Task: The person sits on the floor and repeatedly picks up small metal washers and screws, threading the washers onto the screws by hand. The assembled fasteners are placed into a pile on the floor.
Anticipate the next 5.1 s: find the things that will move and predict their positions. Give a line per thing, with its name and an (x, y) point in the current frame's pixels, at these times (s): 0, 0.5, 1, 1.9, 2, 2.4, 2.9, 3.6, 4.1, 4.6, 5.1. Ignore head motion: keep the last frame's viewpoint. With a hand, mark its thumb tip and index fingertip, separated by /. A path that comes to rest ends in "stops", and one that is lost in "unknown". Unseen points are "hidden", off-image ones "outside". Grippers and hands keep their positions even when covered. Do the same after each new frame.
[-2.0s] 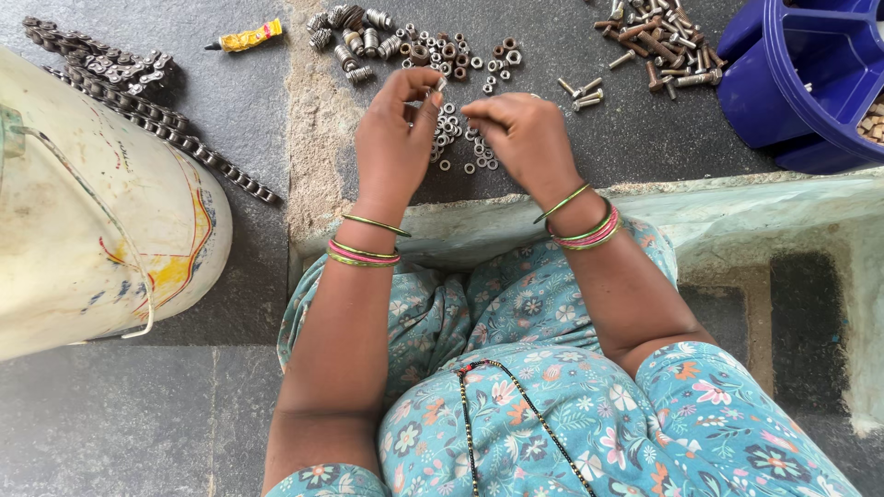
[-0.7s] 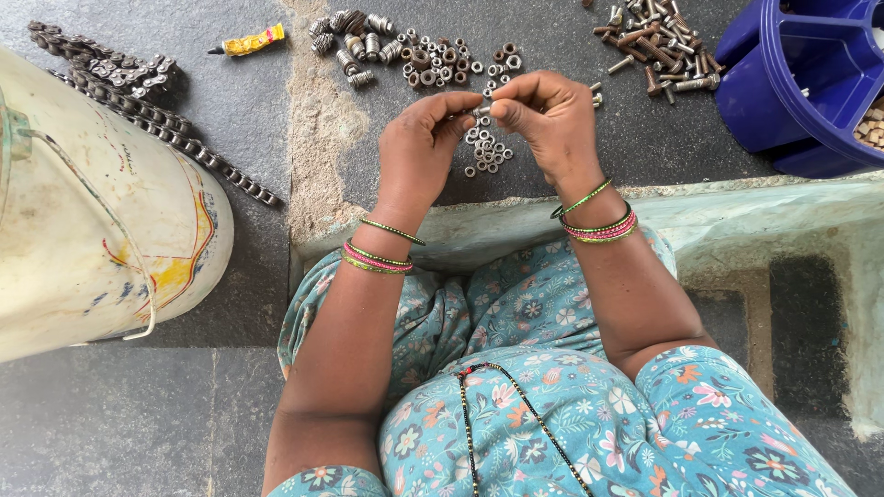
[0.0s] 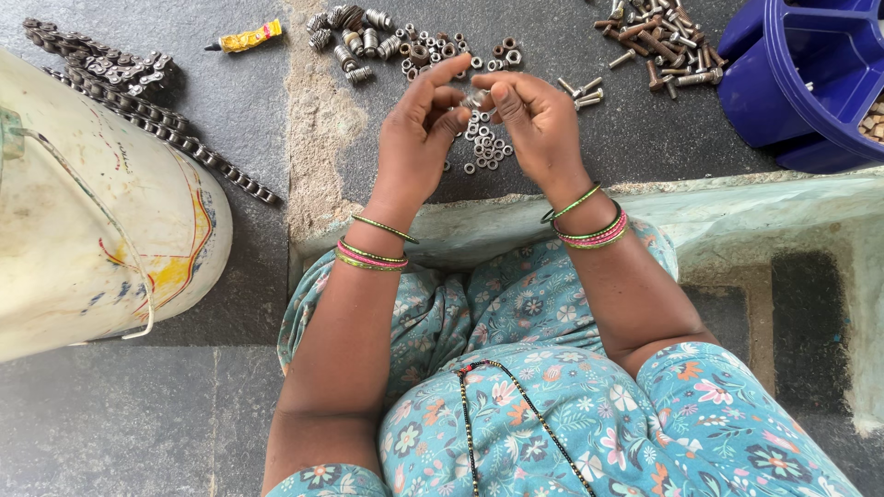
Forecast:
silver screw with washers: (468, 102) (446, 82) (457, 96) (470, 108) (470, 106) (469, 101) (440, 78) (438, 83) (473, 110) (469, 102) (473, 113)
left hand: (470, 116)/(463, 63) (449, 95)/(449, 69) (453, 108)/(457, 82) (467, 117)/(471, 90) (471, 119)/(471, 82) (473, 121)/(476, 78) (450, 100)/(439, 58) (448, 104)/(439, 65) (470, 130)/(477, 95) (470, 122)/(470, 83) (461, 129)/(467, 63)
right hand: (494, 93)/(479, 83) (466, 137)/(477, 124) (474, 123)/(483, 114) (474, 117)/(482, 94) (477, 114)/(483, 88) (491, 105)/(500, 63) (449, 156)/(452, 141) (465, 137)/(467, 132) (487, 118)/(487, 104) (510, 111)/(517, 102) (501, 112)/(505, 94)

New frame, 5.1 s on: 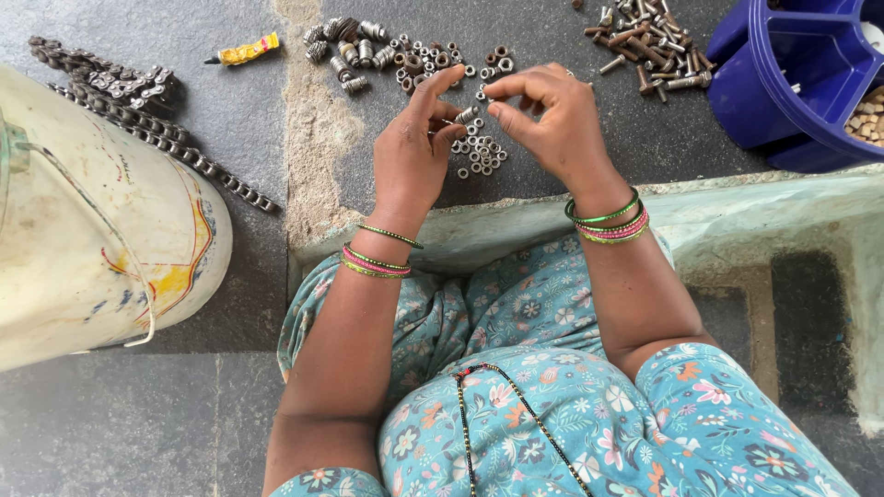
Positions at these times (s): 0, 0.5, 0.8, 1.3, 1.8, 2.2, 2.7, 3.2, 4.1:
small silver hex nut: (482, 101) (481, 113) (478, 117) (482, 120) (482, 123) (486, 123) (482, 128) (486, 108) (489, 113)
left hand: (454, 133)/(458, 67) (459, 129)/(456, 63) (463, 128)/(462, 67) (464, 128)/(456, 90) (467, 130)/(452, 97) (468, 128)/(453, 99) (473, 127)/(451, 107) (465, 119)/(441, 109) (467, 118)/(440, 122)
right hand: (494, 115)/(497, 97) (483, 121)/(479, 99) (480, 126)/(476, 110) (479, 128)/(479, 110) (484, 130)/(477, 116) (480, 137)/(482, 113) (477, 121)/(512, 126) (498, 101)/(499, 100) (485, 126)/(489, 103)

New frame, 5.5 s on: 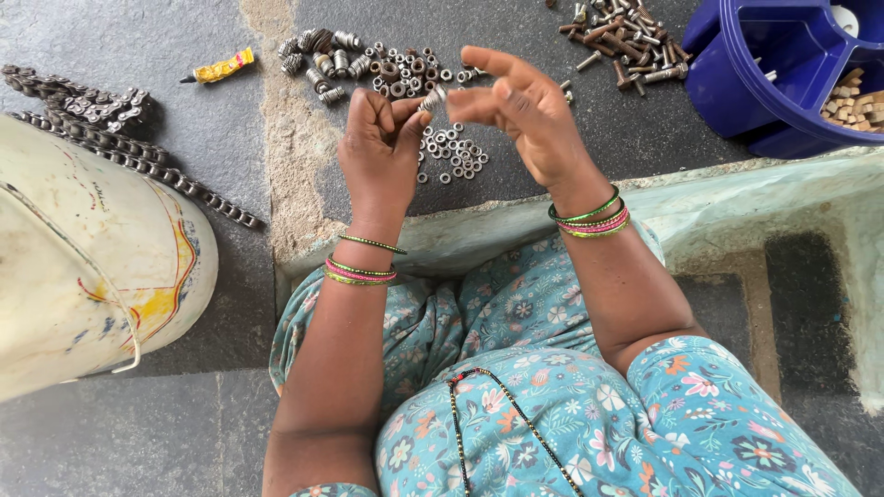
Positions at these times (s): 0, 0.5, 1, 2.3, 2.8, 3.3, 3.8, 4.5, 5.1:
silver screw with washers: (431, 99) (428, 92) (420, 95) (459, 129) (355, 97) stops
silver hex-head screw: hidden hidden hidden (563, 97) (558, 94) (555, 84) (457, 128) (448, 129) (453, 135)
small silver hex nut: (439, 94) (435, 85) (430, 88) (464, 124) hidden hidden hidden hidden hidden
left hand: (421, 109)/(388, 125) (420, 109)/(383, 125) (416, 107)/(380, 119) (452, 148)/(440, 136) (355, 115)/(353, 109) (363, 105)/(352, 87) (458, 135)/(456, 115) (449, 137)/(448, 119) (458, 140)/(456, 123)
right hand: (498, 90)/(469, 52) (490, 114)/(478, 42) (476, 112)/(467, 64) (474, 107)/(463, 131) (576, 98)/(567, 77) (570, 86)/(566, 70) (474, 141)/(473, 123) (479, 132)/(477, 130) (471, 131)/(477, 132)

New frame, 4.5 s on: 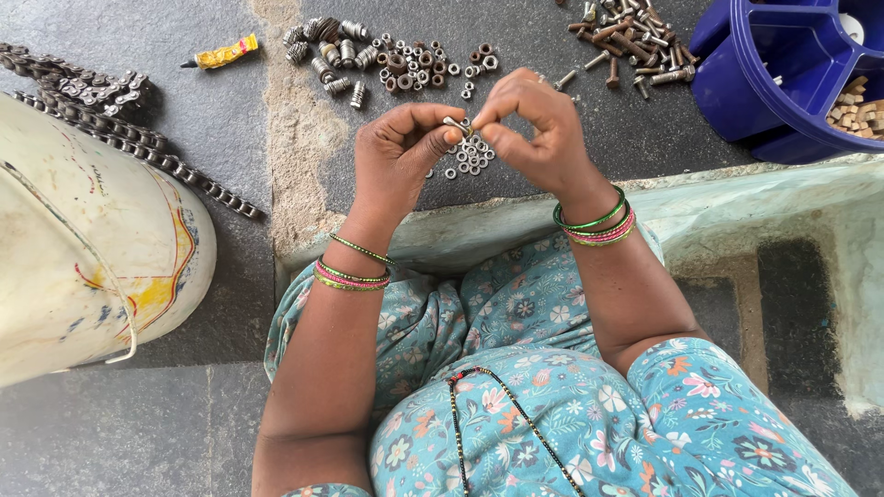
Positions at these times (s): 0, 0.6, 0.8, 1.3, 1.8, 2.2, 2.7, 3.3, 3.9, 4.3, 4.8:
silver hex-head screw: (457, 126) (462, 132) (460, 132) (363, 74) (360, 75) (375, 77) hidden hidden hidden hidden hidden
pile of small silver washers: (470, 155) (470, 155) (470, 155) (404, 152) (426, 147) (441, 144) stops
left hand: (456, 133)/(456, 115) (465, 137)/(464, 119) (465, 137)/(466, 118) (365, 77)/(357, 61) (361, 79)/(358, 65) (378, 82)/(380, 67) (426, 122)/(433, 98) (408, 116)/(404, 111) (401, 138)/(398, 134) (419, 143)/(419, 132) (448, 111)/(450, 94)
right hand: (487, 130)/(485, 127) (479, 128)/(485, 130) (488, 130)/(494, 125) (397, 188)/(405, 116) (409, 152)/(417, 141) (488, 177)/(477, 122) (485, 152)/(487, 150) (455, 138)/(447, 124) (476, 123)/(458, 120) (468, 132)/(460, 129) (469, 98)/(461, 101)

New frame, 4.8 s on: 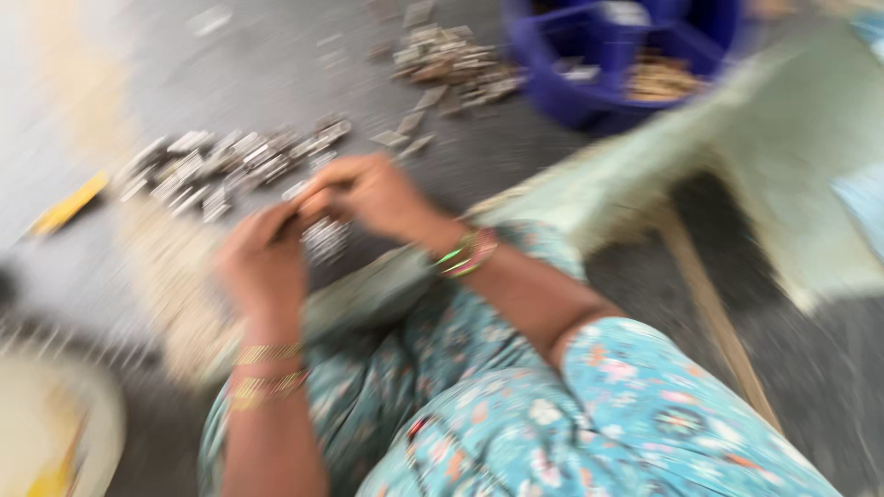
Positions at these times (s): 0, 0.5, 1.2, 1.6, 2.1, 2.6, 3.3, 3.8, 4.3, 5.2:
silver hex-head screw: hidden (291, 210) (268, 217) (238, 219) (257, 222) (260, 229) (271, 224) (280, 223) (286, 229) (268, 219)
left hand: (299, 215)/(292, 201) (285, 222)/(269, 198) (275, 224)/(265, 211) (248, 222)/(233, 209) (264, 228)/(251, 213) (274, 232)/(258, 220) (275, 229)/(266, 216) (271, 234)/(264, 232) (268, 240)/(268, 240) (280, 230)/(262, 207)
right hand: (307, 203)/(303, 205) (308, 202)/(305, 199) (272, 217)/(281, 202) (288, 268)/(268, 233) (306, 240)/(296, 222) (295, 230)/(293, 215) (287, 229)/(280, 213) (298, 225)/(292, 210) (301, 230)/(293, 219) (311, 228)/(306, 212)

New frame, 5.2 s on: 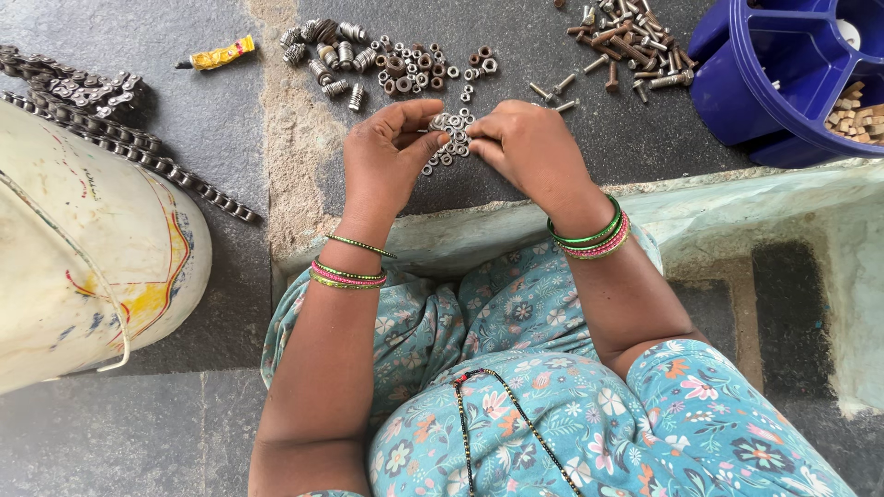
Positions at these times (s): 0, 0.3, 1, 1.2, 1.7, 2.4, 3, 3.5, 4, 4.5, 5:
small silver hex nut: hidden hidden hidden hidden hidden hidden hidden (479, 109) (455, 133) stops
left hand: (445, 137)/(437, 108) (448, 143)/(441, 115) (454, 147)/(449, 126) (455, 143)/(449, 109) (454, 141)/(449, 100) (451, 144)/(451, 100) (435, 126)/(429, 99) (445, 140)/(436, 93) (447, 145)/(442, 103) (442, 141)/(432, 78) (442, 137)/(429, 79)
right hand: (469, 148)/(470, 131) (475, 130)/(472, 118) (460, 117)/(459, 106) (463, 113)/(462, 102) (466, 111)/(469, 103) (459, 119)/(463, 111) (505, 99)/(477, 77) (481, 115)/(489, 105) (458, 138)/(464, 123) (453, 133)/(458, 105) (449, 138)/(455, 118)

